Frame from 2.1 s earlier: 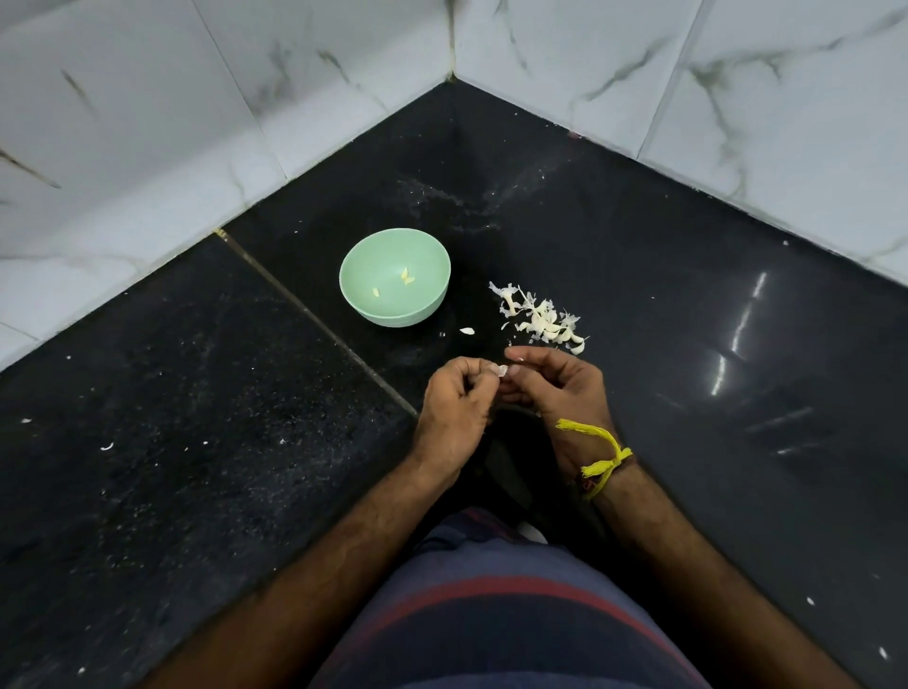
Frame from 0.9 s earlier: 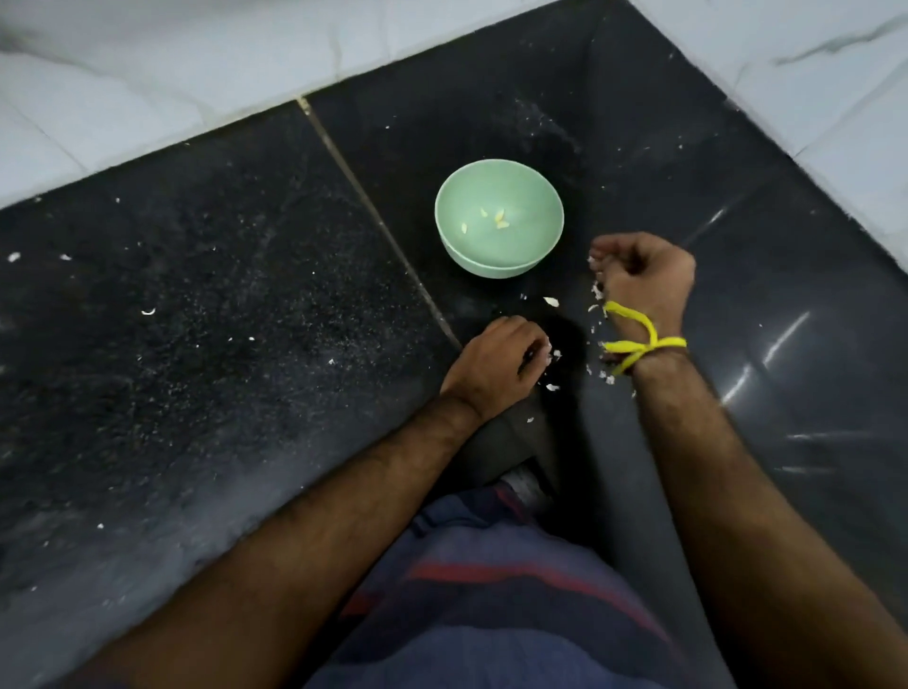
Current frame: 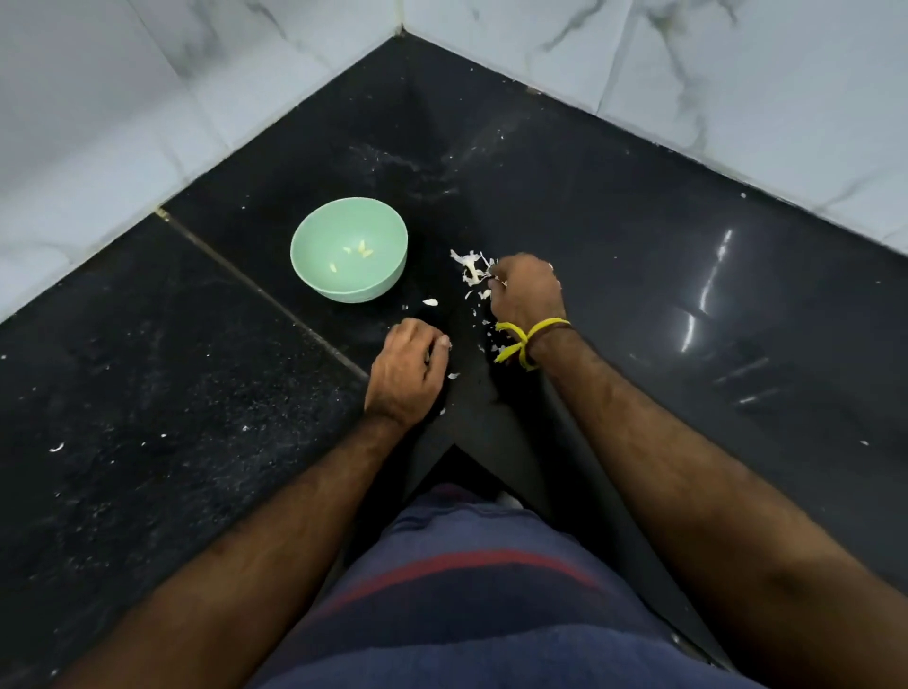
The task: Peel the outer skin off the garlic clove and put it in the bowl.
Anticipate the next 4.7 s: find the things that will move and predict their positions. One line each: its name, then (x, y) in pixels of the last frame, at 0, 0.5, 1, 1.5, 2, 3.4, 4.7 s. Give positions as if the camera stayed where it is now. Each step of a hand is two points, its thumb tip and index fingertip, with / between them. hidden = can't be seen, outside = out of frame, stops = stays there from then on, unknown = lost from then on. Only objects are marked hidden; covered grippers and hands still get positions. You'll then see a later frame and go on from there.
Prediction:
left hand: (439, 340)/(440, 347) (441, 339)/(440, 343) (441, 341)/(443, 335) (444, 343)/(444, 337) (438, 345)/(440, 339) (467, 337)/(469, 332) (441, 356)/(446, 344)
right hand: (497, 278)/(497, 278) (474, 264)/(474, 265) (510, 311)/(504, 311) (477, 336)/(484, 331) (491, 322)/(489, 323) (479, 336)/(481, 331) (482, 354)/(491, 355)

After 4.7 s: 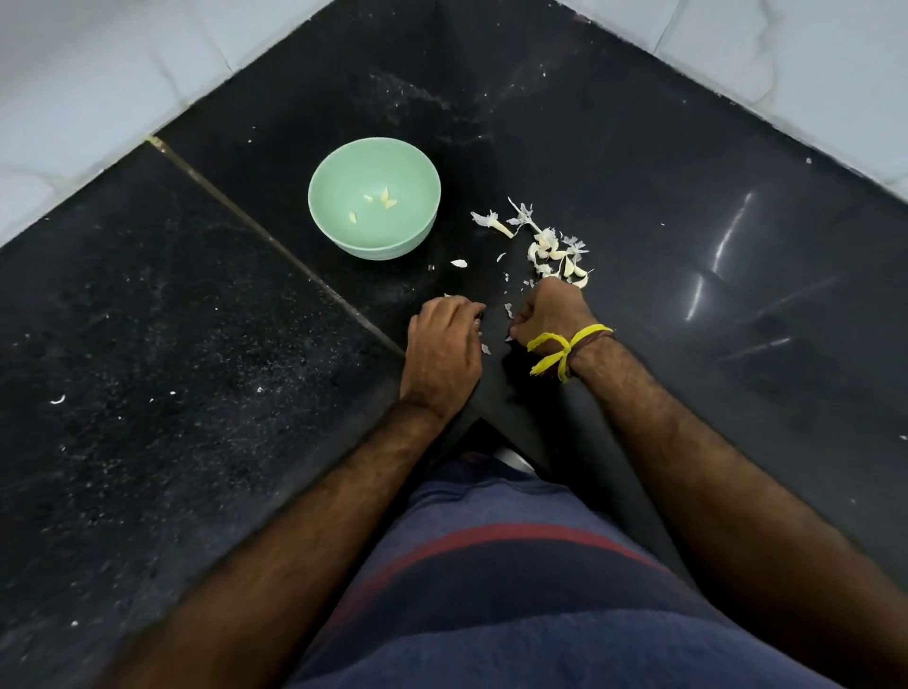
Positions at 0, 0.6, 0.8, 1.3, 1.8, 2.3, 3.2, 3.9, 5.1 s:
small garlic clove: hidden hidden hidden (507, 342) (509, 334) (502, 331) (496, 318) (492, 320) (511, 320)
left hand: (470, 324)/(475, 311) (468, 326)/(474, 310) (477, 323)/(479, 312) (494, 337)/(494, 323) (502, 336)/(504, 336) (498, 339)/(497, 345) (490, 313)/(488, 331) (489, 327)/(482, 341) (480, 315)/(478, 325)
right hand: (512, 324)/(521, 324) (512, 323)/(528, 309) (509, 321)/(519, 310) (510, 342)/(514, 342) (513, 338)/(513, 339) (502, 334)/(506, 340) (505, 320)/(503, 316) (497, 320)/(497, 319) (517, 319)/(510, 313)

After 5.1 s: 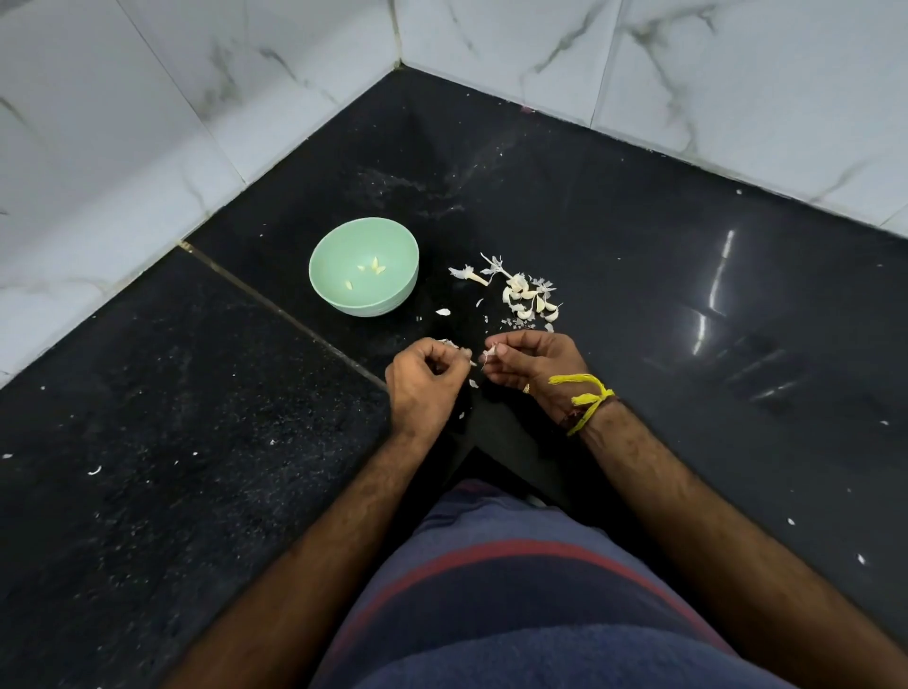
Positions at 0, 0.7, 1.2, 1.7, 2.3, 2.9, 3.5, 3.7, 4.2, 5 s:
left hand: (462, 351)/(460, 359) (475, 365)/(475, 368) (482, 362)/(482, 368) (483, 367)/(485, 370) (485, 363)/(482, 377) (482, 359)/(487, 376) (483, 357)/(487, 370) (481, 355)/(491, 367) (477, 353)/(485, 370) (479, 366)/(474, 369)
right hand: (494, 350)/(488, 346) (478, 366)/(478, 355) (486, 367)/(486, 359) (486, 367)/(489, 358) (487, 368)/(484, 359) (491, 363)/(491, 353) (491, 358)/(492, 352) stops

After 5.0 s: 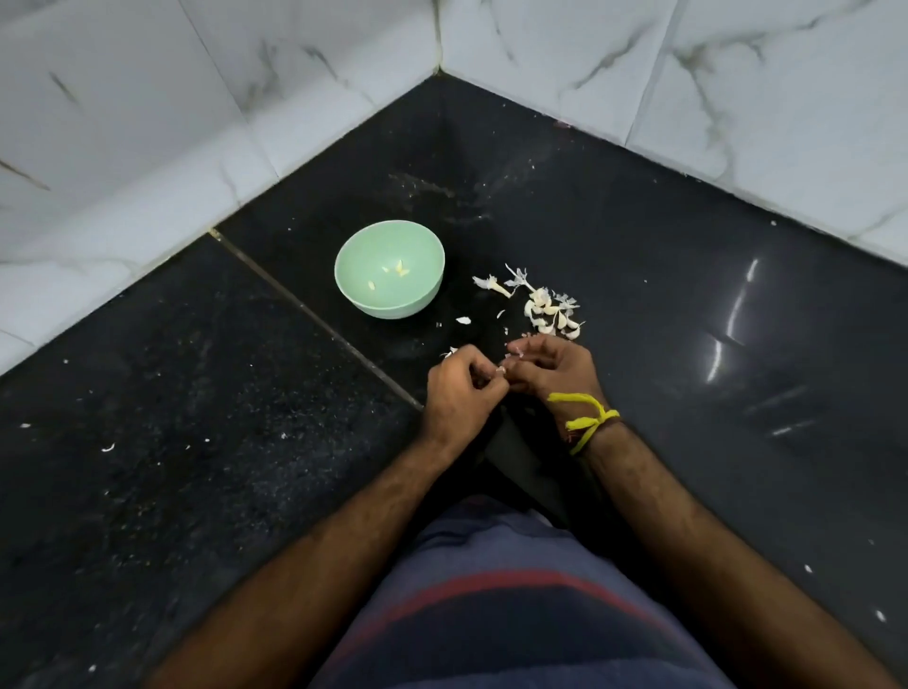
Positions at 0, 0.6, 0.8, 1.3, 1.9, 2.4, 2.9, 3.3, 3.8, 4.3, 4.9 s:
small garlic clove: (504, 368) (450, 282) (423, 267) (392, 288) stops
left hand: (497, 378)/(491, 381) (470, 363)/(469, 354) (473, 358)/(472, 355) (470, 356)/(468, 362) (488, 373)/(492, 369) (501, 365)/(490, 366) (486, 364)/(489, 353) (482, 378)/(473, 382) (487, 372)/(477, 380) (485, 374)/(476, 381) (480, 379)/(473, 382)
right hand: (507, 367)/(510, 354) (442, 278)/(447, 275) (414, 256)/(414, 252) (488, 276)/(491, 280) (621, 322)/(619, 311) (585, 335)/(572, 329) (579, 328)/(570, 326) (568, 354)/(571, 348) (529, 357)/(517, 355) (531, 358)/(515, 350) (527, 368)/(522, 364)

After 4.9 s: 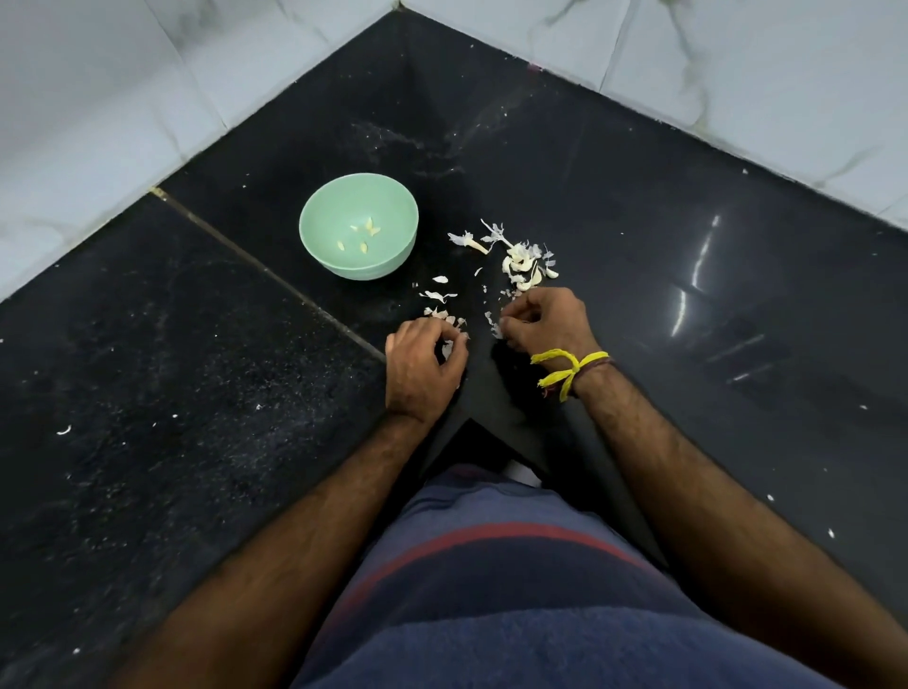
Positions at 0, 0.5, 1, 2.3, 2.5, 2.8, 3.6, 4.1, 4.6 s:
slender garlic clove: (504, 318) (476, 327) (490, 344) hidden hidden (495, 338) (492, 330) (493, 334) (476, 325)
left hand: (460, 339)/(454, 342) (475, 337)/(468, 331) (462, 327)/(456, 335) (454, 335)/(456, 325) (453, 336)/(458, 325) (464, 337)/(468, 322) (485, 333)/(490, 333) (481, 332)/(495, 333) (463, 328)/(477, 339)
right hand: (507, 325)/(503, 321) (473, 327)/(489, 326) (494, 345)/(497, 346) (496, 348)/(495, 343) (494, 348)/(494, 341) (502, 337)/(501, 341) (495, 330)/(497, 335) (497, 329)/(498, 332) (488, 325)/(489, 319)

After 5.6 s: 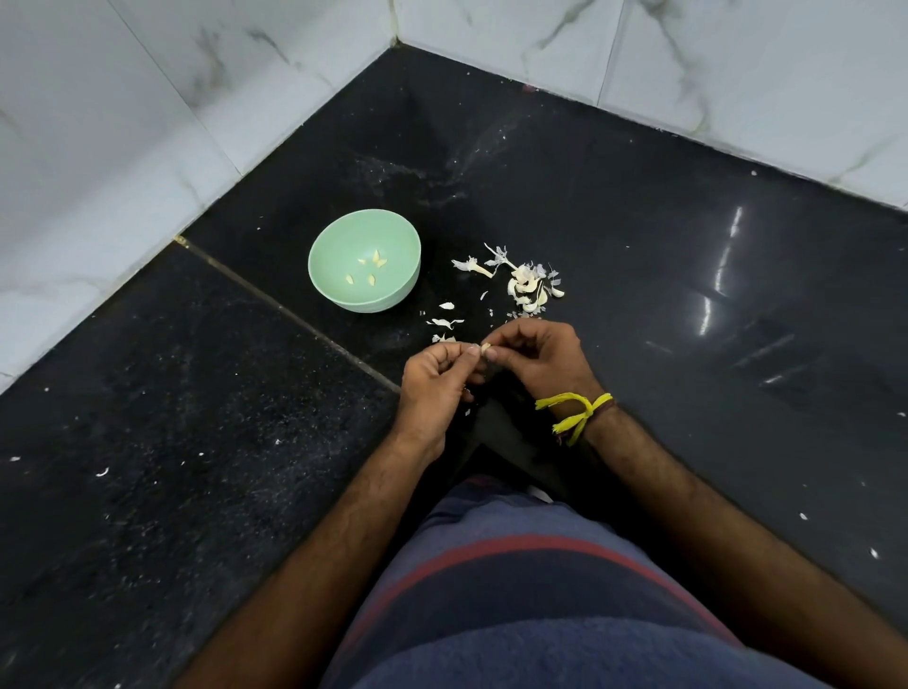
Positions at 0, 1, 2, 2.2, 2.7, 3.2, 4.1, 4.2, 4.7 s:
slender garlic clove: (484, 348) (501, 337) (490, 348) (488, 349) (493, 360) (487, 353) (491, 346) (489, 350) (488, 357)
left hand: (476, 350)/(484, 355) (469, 347)/(474, 336) (482, 355)/(484, 357) (484, 354)/(481, 362) (486, 358)/(486, 362) (477, 360)/(477, 355) (484, 354)/(489, 348) (483, 357)/(488, 353) (481, 360)/(486, 358)
right hand: (488, 352)/(487, 347) (508, 336)/(503, 332) (489, 356)/(486, 343) (487, 356)/(480, 344) (491, 354)/(484, 345) (492, 351)/(484, 342) (495, 345)/(488, 338) (493, 347)/(487, 341) (489, 354)/(484, 349)

